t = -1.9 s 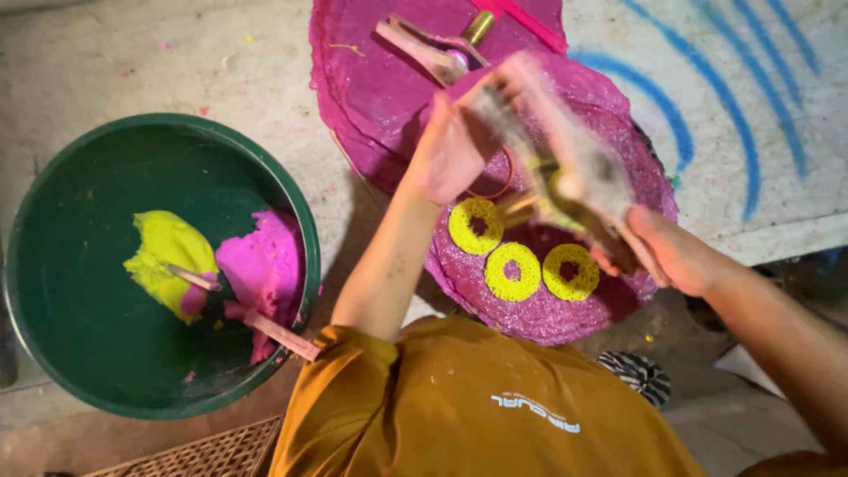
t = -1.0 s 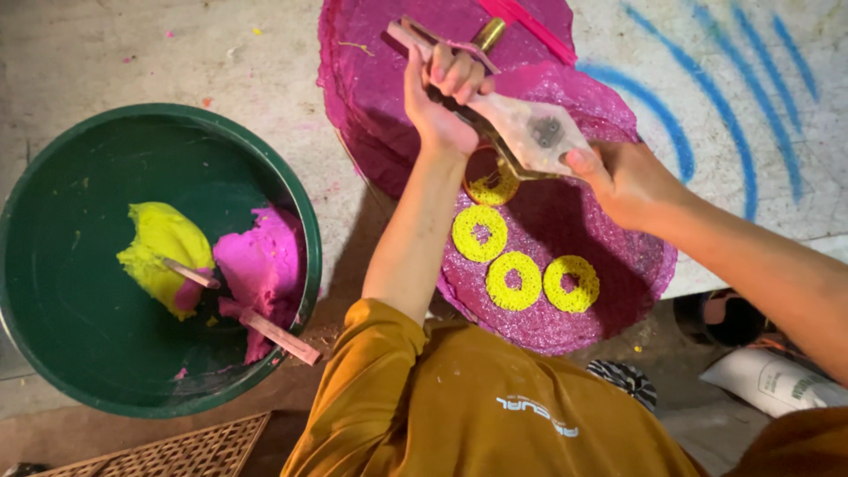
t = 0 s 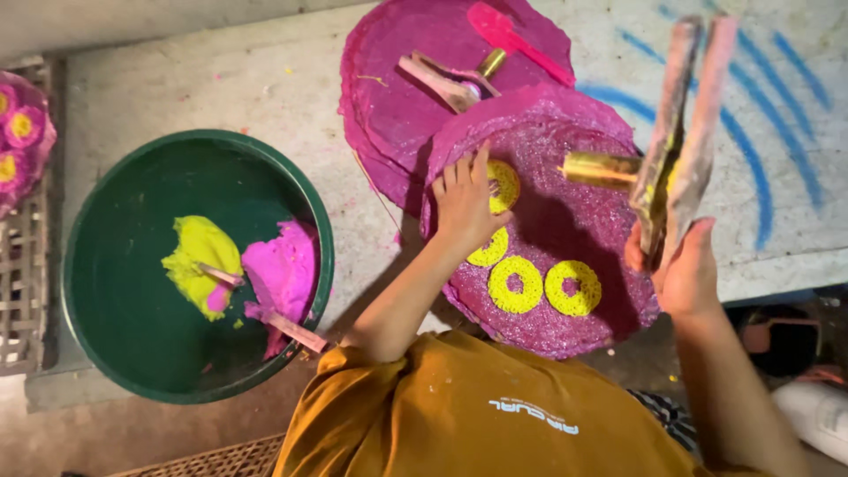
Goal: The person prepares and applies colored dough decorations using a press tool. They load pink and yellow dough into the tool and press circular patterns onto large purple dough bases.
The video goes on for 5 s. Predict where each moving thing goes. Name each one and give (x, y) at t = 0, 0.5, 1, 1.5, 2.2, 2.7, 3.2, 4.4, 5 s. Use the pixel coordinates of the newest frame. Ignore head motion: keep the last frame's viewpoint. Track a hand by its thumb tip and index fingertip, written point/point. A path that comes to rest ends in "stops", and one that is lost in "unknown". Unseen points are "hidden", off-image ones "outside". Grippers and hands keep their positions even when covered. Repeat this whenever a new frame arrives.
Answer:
wooden dough press with brass barrel: (666, 172) (735, 213) (541, 358) outside outside (18, 370) outside (52, 350) (46, 353)
thin red ring mold: (494, 187) (538, 156) (515, 154) stops
wooden spatula with yellow dough: (220, 274) (220, 274) (220, 274) (220, 274) (194, 277) (175, 278) (168, 342) (1, 393) (9, 397)
left hand: (509, 217)/(481, 142) (553, 191)/(535, 108) (556, 387)/(562, 351) outside/(368, 476) (9, 459)/(48, 407) (44, 356)/outside (19, 362)/outside (88, 365)/(34, 329) (89, 366)/(18, 331)
right hand: (721, 223)/(638, 229) (770, 279)/(686, 261) (608, 409)/(617, 340) outside outside (192, 288)/(197, 280) (174, 351)/(179, 341) (28, 413)/(25, 397) (47, 411)/(43, 394)

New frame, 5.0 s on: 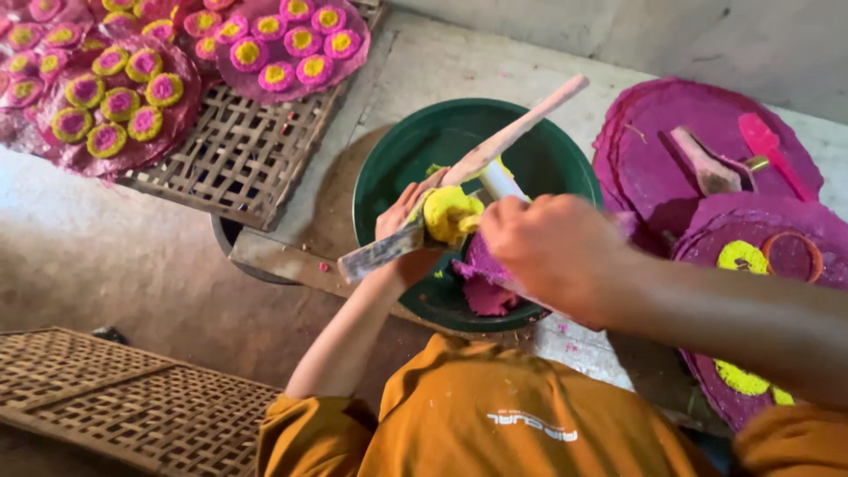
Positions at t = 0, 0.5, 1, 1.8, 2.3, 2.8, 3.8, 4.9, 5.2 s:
wooden dough press with brass barrel: (444, 205) (404, 181) (416, 163) (334, 172) (705, 280) (831, 415) outside (803, 270) (816, 267)
wooden spatula with yellow dough: (474, 221) (452, 138) (488, 165) (449, 201) (509, 199) stops
round tray with purple sheets and yellow rings: (775, 298) (775, 298) (775, 298) (775, 298) (775, 298) (775, 298) (822, 321) (787, 316) (787, 316)
left hand: (456, 233)/(448, 179) (414, 163)/(401, 136) (437, 176)/(415, 129) (375, 198)/(361, 173) (639, 321)/(656, 277) (807, 440)/(838, 415) (666, 304)/(635, 276) (698, 176)/(724, 193) (719, 174)/(736, 189)
right hand: (520, 246)/(519, 232) (527, 204)/(497, 154) (515, 208)/(506, 174) (459, 200)/(459, 194) outside outside outside outside/(837, 359) outside/(842, 335)

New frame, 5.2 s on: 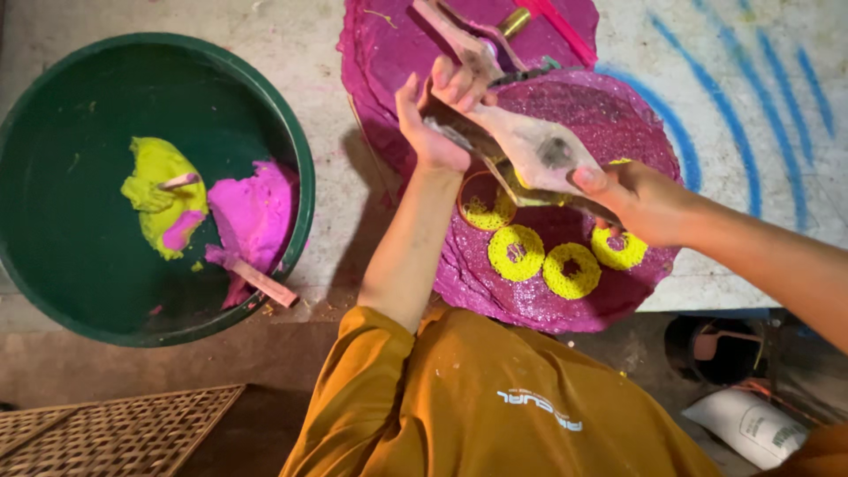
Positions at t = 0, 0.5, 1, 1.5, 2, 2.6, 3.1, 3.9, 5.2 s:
wooden dough press with brass barrel: (537, 159) (532, 167) (629, 126) (732, 159) (741, 160) (579, 120) (559, 116) (649, 111) (556, 365)
thin red ring mold: (486, 201) (486, 201) (501, 200) (526, 175) (539, 139) (529, 145) (521, 150) (524, 154) (560, 219)
left hand: (410, 77)/(437, 89) (411, 84)/(435, 103) (501, 222)/(496, 145) (538, 176)/(539, 113) (520, 118)/(516, 109) (484, 17)/(499, 36) (462, 37)/(473, 56) (537, 121)/(525, 86) (607, 414)/(616, 378)
right hand: (581, 172)/(591, 218) (575, 180)/(587, 228) (713, 174)/(633, 183) (815, 225)/(694, 184) (817, 231)/(704, 192) (628, 135)/(627, 196) (598, 124)/(620, 167) (716, 147)/(672, 194) (634, 419)/(646, 351)

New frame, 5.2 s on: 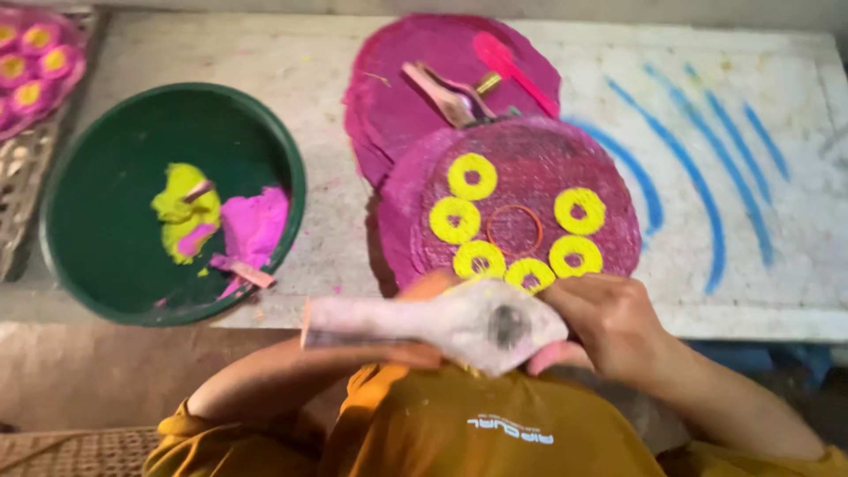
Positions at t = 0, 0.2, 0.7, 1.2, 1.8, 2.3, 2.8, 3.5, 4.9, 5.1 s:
wooden dough press with brass barrel: (477, 325) (436, 418) (198, 439) outside outside (63, 248) (47, 238) outside outside outside
wooden spatula with yellow dough: (199, 191) (199, 191) (199, 191) (199, 191) (196, 227) (141, 236) (67, 236) (54, 231) (41, 247) (70, 184)
left hand: (516, 363)/(526, 333) (456, 431)/(477, 393) (173, 431)/(200, 399) outside/(1, 274) outside (90, 272)/(60, 222) (69, 257)/(56, 223) (32, 267)/outside outside outside
right hand: (543, 372)/(556, 314) (502, 431)/(490, 345) (257, 451)/(287, 397) (10, 178)/outside (120, 227)/(149, 216) (84, 268)/(90, 254) outside (14, 255)/outside (59, 266)/(24, 237) (78, 222)/(62, 189)

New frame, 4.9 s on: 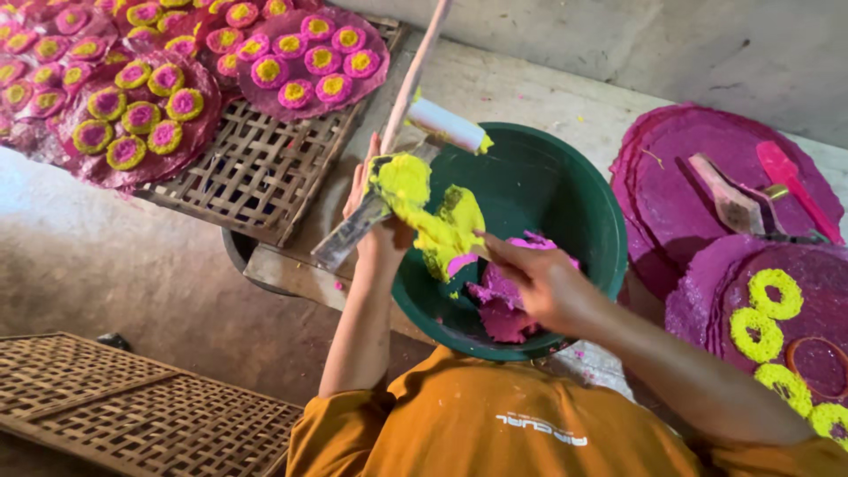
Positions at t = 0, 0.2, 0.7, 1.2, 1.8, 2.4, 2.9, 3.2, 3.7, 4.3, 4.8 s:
wooden dough press with brass barrel: (395, 179) (413, 181) (348, 157) (473, 214) outside outside outside outside outside outside outside
thin red ring mold: (818, 367) (818, 367) (818, 367) (818, 367) (818, 367) (846, 358) outside outside stops
wooden spatula with yellow dough: (450, 233) (485, 185) (494, 208) (505, 216) (518, 224) stops
left hand: (422, 184)/(394, 144) (438, 192)/(421, 151) (379, 168)/(356, 144) (482, 273)/(486, 253) (820, 442)/(809, 397) outside outside outside (847, 232)/outside outside outside
right hand: (504, 264)/(487, 230) (519, 227)/(511, 194) (519, 227)/(506, 208) (576, 197)/(544, 142) outside outside outside outside outside outside outside

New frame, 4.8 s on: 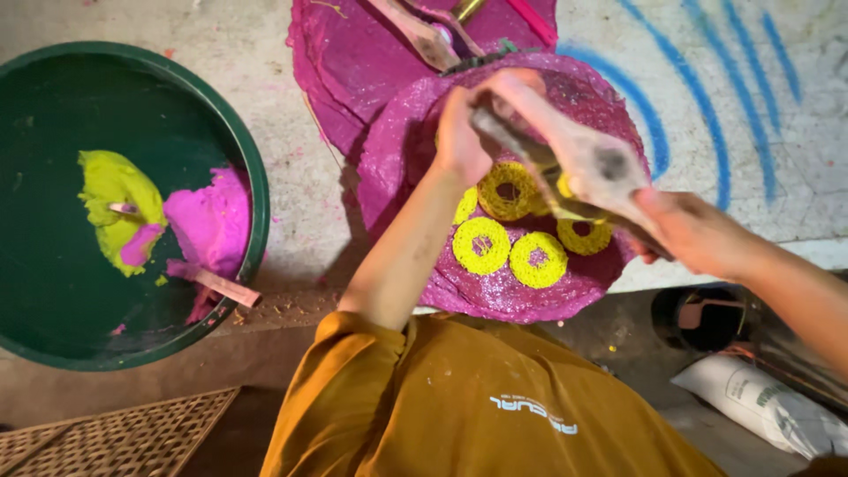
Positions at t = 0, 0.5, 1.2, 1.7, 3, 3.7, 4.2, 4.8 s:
wooden dough press with brass barrel: (583, 166) (727, 193) (793, 255) (721, 209) (465, 135) (440, 130) (486, 142) (638, 183)
thin red ring mold: (506, 191) (520, 184) (436, 171) (436, 171) (436, 171) (436, 171) (436, 171) (448, 171)
round tray with purple sheets and yellow rings: (504, 188) (504, 188) (509, 179) (504, 167) (484, 164) stops
left hand: (472, 82)/(512, 76) (524, 220)/(517, 134) (450, 82)/(454, 78) (447, 237)/(388, 198) (330, 59)/(356, 76) (323, 58)/(342, 78) (359, 83)/(396, 79) (419, 209)/(425, 168)
right hand: (641, 191)/(632, 238) (807, 260)/(676, 239) (847, 332)/(720, 270) (790, 275)/(671, 240) (523, 145)/(537, 201) (477, 144)/(493, 163) (540, 144)/(559, 190) (686, 237)/(597, 236)

